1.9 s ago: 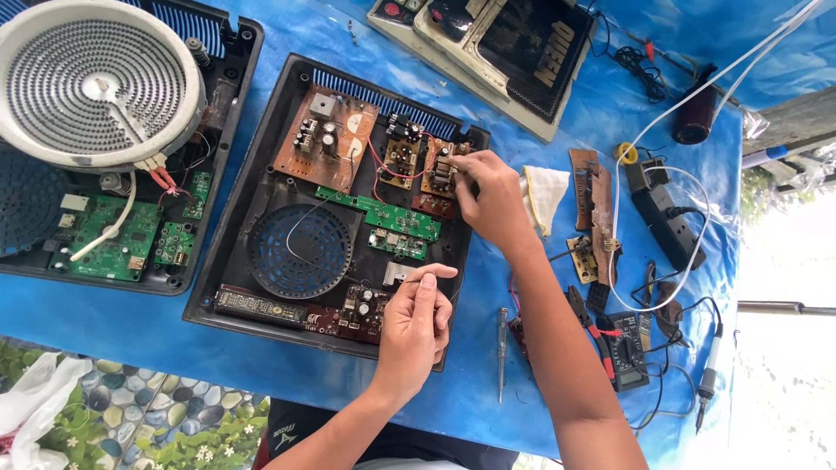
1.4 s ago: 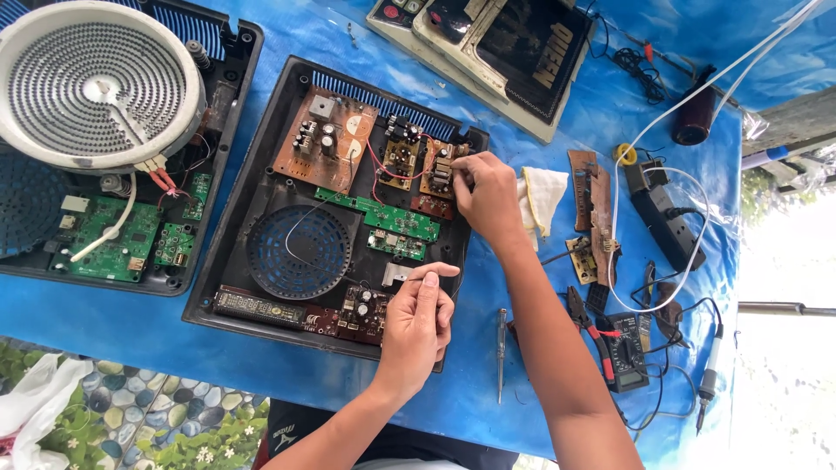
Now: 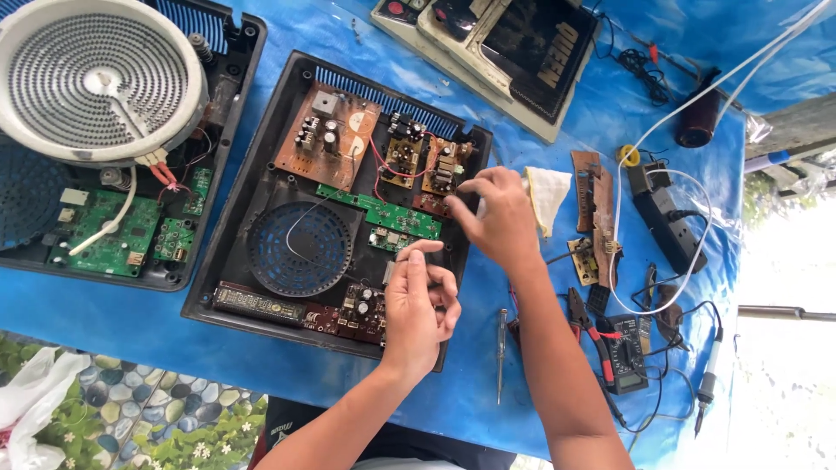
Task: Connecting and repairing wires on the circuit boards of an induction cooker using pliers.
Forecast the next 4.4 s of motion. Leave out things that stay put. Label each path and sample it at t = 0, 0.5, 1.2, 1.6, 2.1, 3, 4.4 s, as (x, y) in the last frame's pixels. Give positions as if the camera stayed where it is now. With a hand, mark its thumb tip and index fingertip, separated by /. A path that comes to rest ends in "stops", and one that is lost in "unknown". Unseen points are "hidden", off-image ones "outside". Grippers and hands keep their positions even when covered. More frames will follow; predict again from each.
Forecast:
right hand: (453, 199)/(463, 192) (459, 184)/(460, 180) (468, 175)/(469, 174) (473, 174)/(475, 171) (460, 167)/(460, 165) (457, 161)/(459, 161) (453, 205)/(461, 201)

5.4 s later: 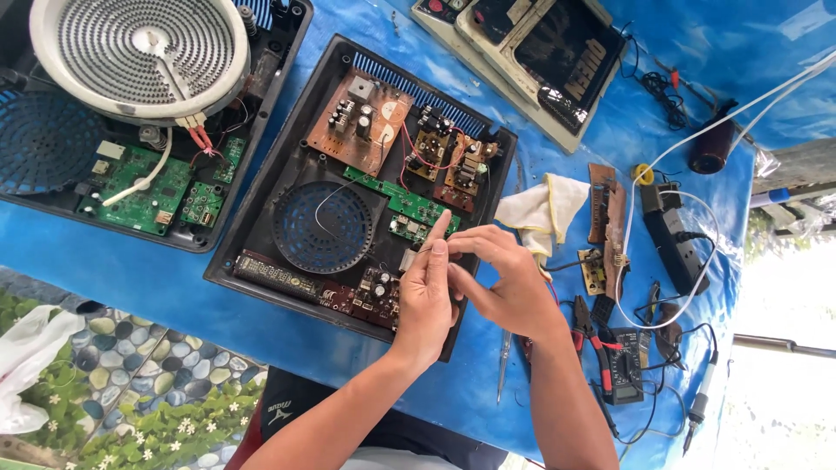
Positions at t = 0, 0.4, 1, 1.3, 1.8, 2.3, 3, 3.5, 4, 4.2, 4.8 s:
thin black wire: (486, 227) (496, 217) (505, 217) (505, 215) (504, 204) (502, 196) (498, 207) (495, 207) (504, 201) stops
left hand: (439, 242)/(449, 214) (433, 248)/(454, 221) (441, 251)/(456, 270) (439, 261)/(451, 283) (317, 317)/(335, 317) (186, 296)/(191, 278) (192, 301)/(196, 272) stops
right hand: (452, 263)/(441, 245) (461, 249)/(453, 241) (471, 250)/(464, 243) (461, 256)/(455, 253) (451, 240)/(446, 233) (441, 226)/(442, 221) (445, 244)/(429, 236) (439, 261)/(435, 259) (448, 240)/(442, 237) (445, 241)/(438, 239) (441, 249)/(438, 246)

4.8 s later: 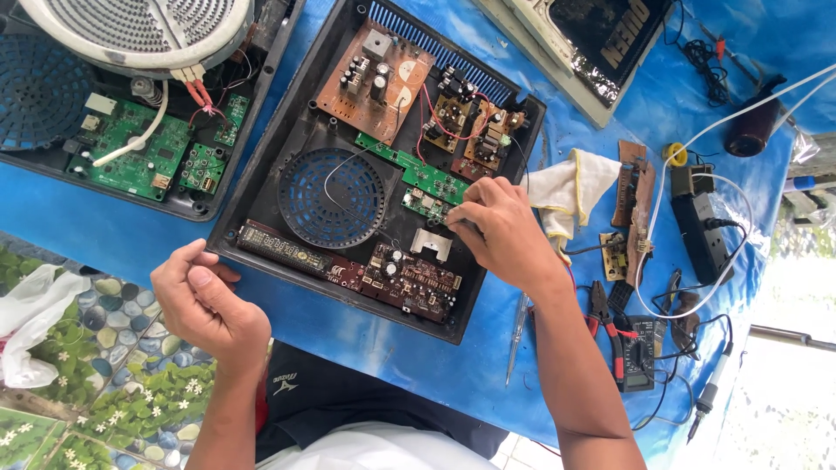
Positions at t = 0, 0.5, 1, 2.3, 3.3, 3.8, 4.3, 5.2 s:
thin black wire: (526, 175) (526, 177) (526, 174) (531, 181) (510, 189) (512, 181) (515, 176) (513, 173)
right hand: (457, 228)/(454, 225) (454, 235)/(452, 235) (454, 234)/(454, 234) (471, 233)/(471, 228) (433, 253)/(440, 253) (453, 231)/(456, 233) (453, 220)/(455, 222) (444, 219)/(448, 222)

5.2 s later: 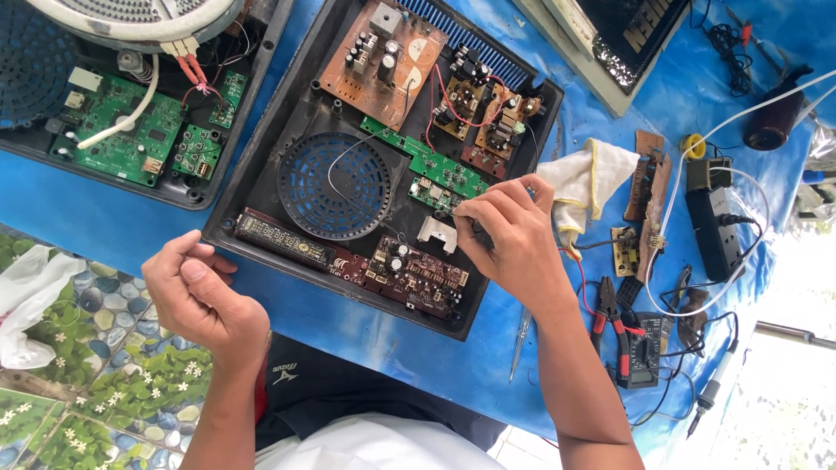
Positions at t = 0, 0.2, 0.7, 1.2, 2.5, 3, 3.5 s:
thin black wire: (532, 167) (530, 167) (527, 166) (527, 168) hidden hidden (565, 233)
right hand: (456, 215)/(460, 218) (454, 216)/(456, 219) (455, 214)/(454, 217) (451, 210)/(454, 215) (473, 237)/(472, 226) (555, 255)/(571, 223) (808, 298)/(833, 266)

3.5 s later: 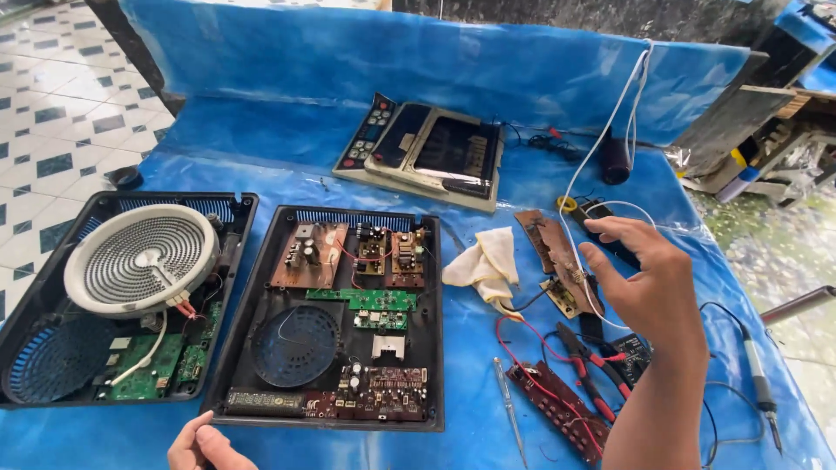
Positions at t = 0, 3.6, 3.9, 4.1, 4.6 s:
short black cable piece: hidden (685, 279) (646, 332) (604, 378) (546, 448)
right hand: (585, 251)/(586, 227) (665, 266)/(667, 269) (648, 337)/(640, 339) (620, 393)/(609, 391) (562, 464)/(547, 445)

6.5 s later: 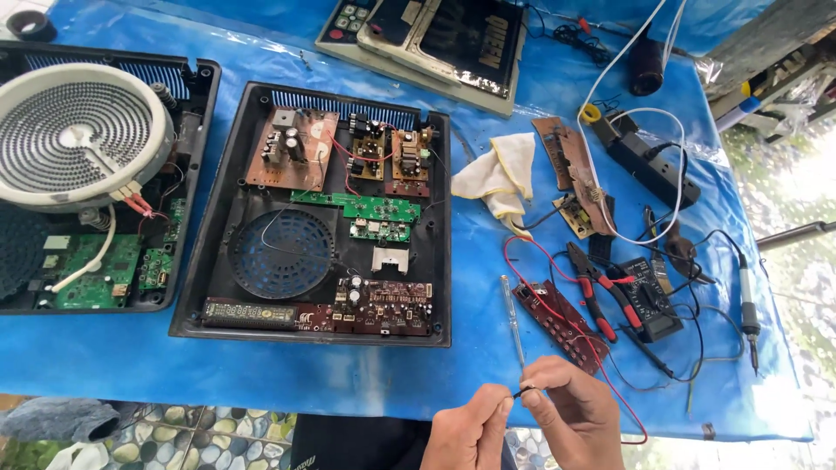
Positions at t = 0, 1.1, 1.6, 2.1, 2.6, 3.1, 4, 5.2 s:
short black cable piece: (517, 393) (512, 390) (510, 398) (510, 401) (513, 394) (544, 390) (502, 399) (485, 388)
left hand: (505, 403)/(507, 418) (505, 399)/(501, 411) (501, 403)/(501, 415) (497, 404)/(502, 418) (504, 405)/(489, 426) (521, 418)/(508, 437) (493, 412)/(471, 442) (476, 384)/(468, 427)
right hand: (529, 390)/(524, 391) (518, 385)/(510, 384) (513, 398)/(510, 392) (509, 402)/(506, 393) (518, 384)/(516, 383) (542, 385)/(562, 370) (504, 391)/(508, 388) (493, 394)/(491, 379)

